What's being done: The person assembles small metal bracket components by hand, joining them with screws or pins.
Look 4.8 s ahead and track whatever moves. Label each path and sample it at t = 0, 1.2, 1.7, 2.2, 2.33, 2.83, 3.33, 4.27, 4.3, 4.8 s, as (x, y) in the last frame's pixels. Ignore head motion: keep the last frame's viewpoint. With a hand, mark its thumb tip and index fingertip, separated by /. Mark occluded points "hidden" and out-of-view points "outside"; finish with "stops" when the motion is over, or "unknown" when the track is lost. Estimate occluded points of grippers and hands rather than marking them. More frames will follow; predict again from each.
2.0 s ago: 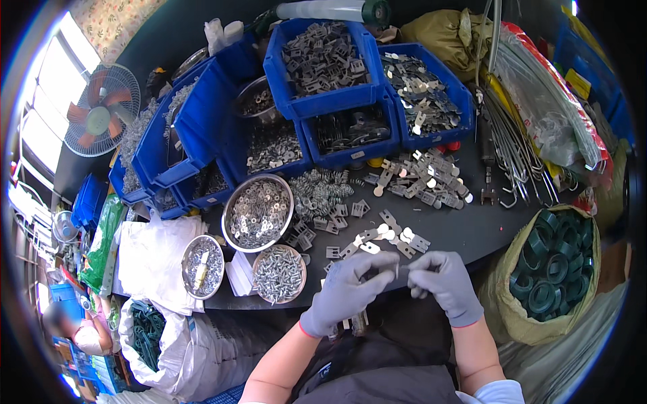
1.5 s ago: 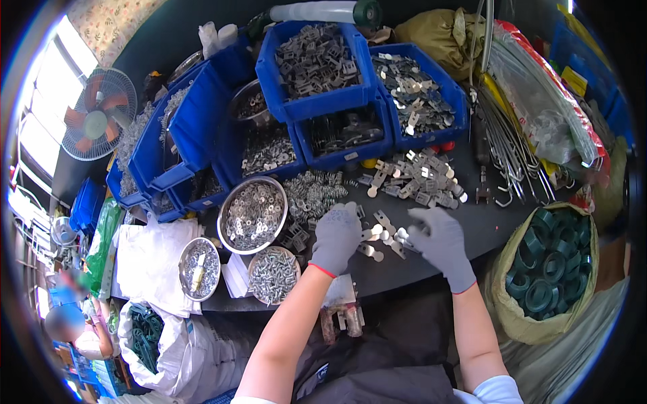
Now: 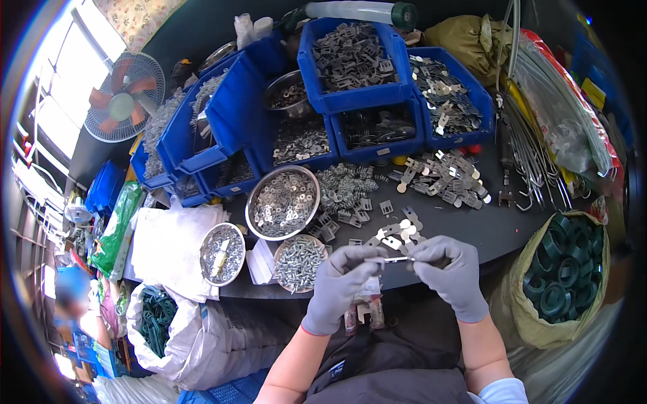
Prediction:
flat metal latch strip: (412, 218) (414, 212) (388, 264) (404, 309) (402, 315) (408, 315) (410, 302) hidden hidden hidden
small square metal bracket: hidden (367, 233) (371, 263) (394, 311) (392, 317) (398, 317) (402, 302) hidden hidden hidden
left hand: (370, 260)/(371, 248) (369, 234)/(372, 224) (378, 272)/(371, 236) (389, 318)/(397, 305) (390, 321)/(401, 307) (394, 326)/(400, 311) (397, 310)/(401, 291) (371, 310)/(366, 284) (370, 309)/(364, 283) (375, 309)/(360, 280)
right hand: (418, 264)/(418, 261) (417, 216)/(422, 214) (395, 270)/(394, 262) (410, 312)/(410, 307) (409, 320)/(410, 317) (412, 324)/(409, 317) (412, 303)/(417, 304) (334, 236)/(324, 231) (335, 236)/(324, 230) (340, 249)/(338, 243)

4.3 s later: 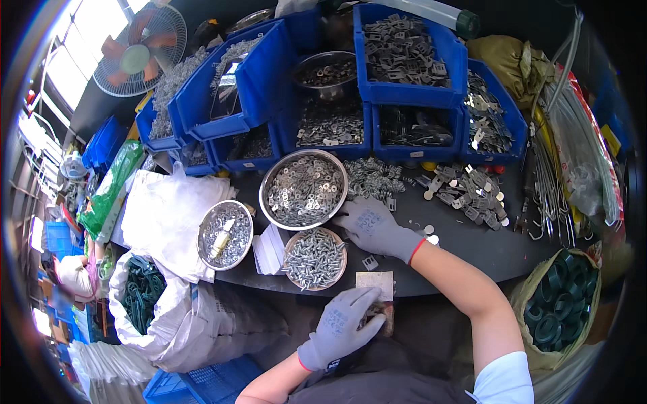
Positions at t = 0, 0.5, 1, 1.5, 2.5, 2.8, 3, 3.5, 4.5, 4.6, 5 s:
bunch of small square metal brackets: (343, 222) (348, 234) (391, 244) stops
flat metal latch strip: hidden hidden hidden hidden (436, 253) (420, 265) (416, 272) (428, 277) hidden hidden hidden
small square metal bracket: hidden hidden hidden hidden (385, 257) (399, 268) (395, 274) (416, 275) hidden hidden hidden
left hand: (379, 315)/(377, 288) (381, 314)/(370, 282) (382, 304)/(372, 275) (385, 270)/(388, 257) (387, 251)/(387, 243) (393, 270)/(393, 259) (390, 275)/(390, 263) (415, 279)/(415, 264) (391, 259)/(389, 242) (387, 266)/(391, 256) (386, 271)/(390, 261)
right hand: (348, 232)/(338, 224) (352, 247)/(350, 240) (348, 220)/(351, 211) (433, 222)/(431, 213) (442, 255)/(443, 251) (429, 269)/(437, 266) (426, 276)/(435, 275) (431, 282)/(428, 283) (426, 252)/(424, 246) (434, 252)/(431, 242) (435, 270)/(439, 264)

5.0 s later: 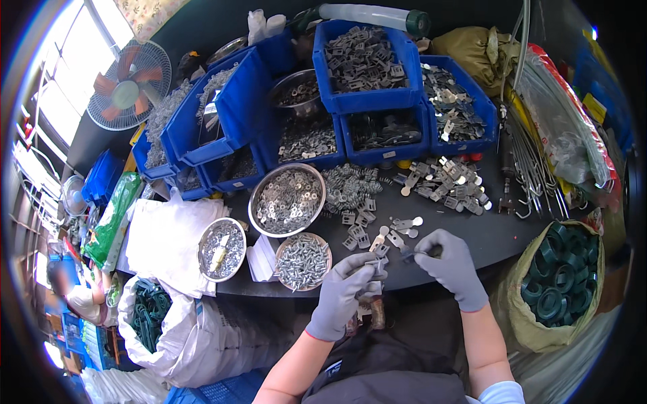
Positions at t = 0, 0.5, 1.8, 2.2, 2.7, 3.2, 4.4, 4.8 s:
flat metal latch strip: (413, 256) (402, 282) hidden hidden hidden hidden hidden hidden
small square metal bracket: (376, 264) (389, 284) hidden hidden hidden hidden hidden hidden
flat metal latch strip: hidden (408, 226) (408, 226) (433, 235) (403, 267) (410, 295) hidden hidden
small square metal bracket: hidden hidden (372, 256) (365, 254) (381, 260) (395, 299) hidden hidden
flat metal latch strip: hidden hidden hidden (417, 230) (417, 230) (417, 230) (414, 233) (403, 254)
left hand: (370, 266)/(374, 257) (383, 283)/(385, 272) (372, 264)/(379, 245) (366, 259)/(367, 243) (375, 265)/(375, 255) (387, 297)/(391, 287) (371, 255)/(372, 235) (375, 262)/(377, 250)
right hand: (420, 261)/(424, 255) (415, 284)/(422, 285) (418, 227)/(419, 221) (429, 236)/(431, 227) (405, 270)/(405, 264) (419, 304)/(412, 299) (419, 240)/(424, 227) (411, 262)/(410, 257)

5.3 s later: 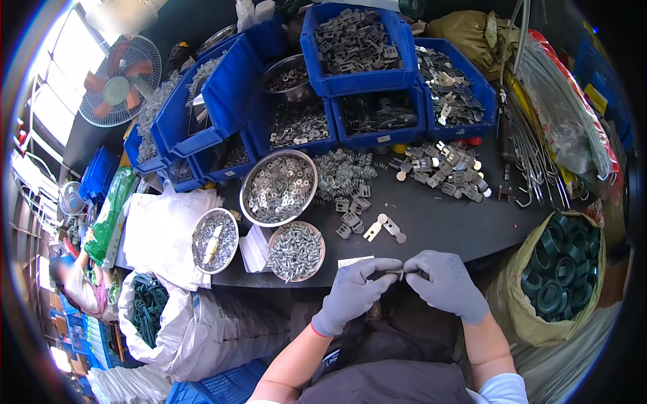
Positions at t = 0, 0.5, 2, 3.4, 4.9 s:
flat metal latch strip: (407, 272) (427, 194) hidden hidden hidden
small square metal bracket: (398, 273) (418, 188) hidden hidden hidden
flat metal latch strip: (394, 230) (394, 230) (417, 281) hidden hidden
small square metal bracket: (344, 232) hidden (404, 278) hidden hidden
flat metal latch strip: (375, 227) (375, 227) (375, 227) (403, 228) hidden
left hand: (393, 276)/(397, 263) (368, 236)/(360, 213) (397, 276)/(400, 264) (369, 231)/(370, 216) (393, 264)/(381, 241)
right hand: (415, 274)/(410, 267) (439, 199)/(438, 203) (423, 281)/(416, 281) (418, 230)/(421, 231) (428, 169)/(436, 152)

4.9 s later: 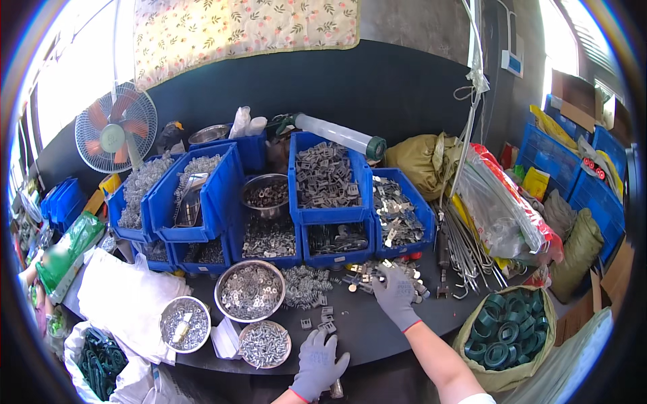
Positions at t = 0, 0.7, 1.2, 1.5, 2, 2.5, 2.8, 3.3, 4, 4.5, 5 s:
handful of flat metal latch strips: hidden (390, 207) (379, 195) (379, 190) (423, 157) (380, 291) (353, 309) (350, 320) stops
small square metal bracket: hidden hidden hidden hidden hidden hidden hidden hidden (316, 329) (317, 340) (319, 347)
left hand: (347, 355)/(335, 338) (346, 361)/(336, 343) (346, 365)/(338, 345) (347, 361)/(340, 342) (348, 359)/(341, 340) (327, 337)/(326, 321) (325, 339)/(317, 323) (327, 335)/(323, 327) (318, 332)/(314, 320) (313, 342)/(313, 332) (315, 347)/(315, 338)
right hand: (375, 280)/(381, 266) (399, 233)/(386, 207) (391, 205)/(381, 190) (387, 197)/(383, 191) (412, 171)/(415, 172) (372, 298)/(368, 293) (349, 317)/(355, 301) (446, 299)/(445, 298) (446, 291)/(445, 287) (446, 295)/(448, 291) (360, 330)/(361, 323)

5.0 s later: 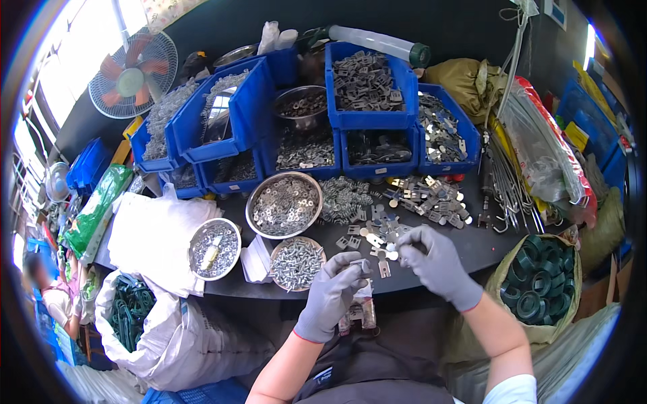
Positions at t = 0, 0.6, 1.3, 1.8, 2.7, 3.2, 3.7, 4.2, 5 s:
flat metal latch strip: (401, 245) (383, 269) (395, 316) (425, 262) hidden hidden hidden hidden hidden
small square metal bracket: (361, 266) (365, 272) (381, 314) (417, 257) hidden hidden hidden hidden hidden
flat metal latch strip: hidden hidden (420, 260) (420, 261) (419, 263) (399, 266) (404, 272) (414, 300) (447, 232)
small square metal bracket: hidden hidden (357, 272) (358, 268) (360, 261) (384, 271) (388, 275) (404, 303) (443, 232)
left hand: (357, 266)/(357, 255) (361, 275)/(361, 264) (378, 311)/(380, 304) (390, 287)/(380, 265) (364, 264)/(359, 251) (379, 279)/(382, 269) (383, 280)/(388, 264) (402, 299)/(405, 291) (370, 243)/(366, 236)
right hand: (407, 249)/(408, 241) (391, 279)/(389, 264) (405, 320)/(395, 310) (428, 260)/(426, 265) (421, 251)/(423, 246) (406, 270)/(410, 266) (413, 275)/(415, 273) (415, 301)/(411, 300) (421, 275)/(430, 261)

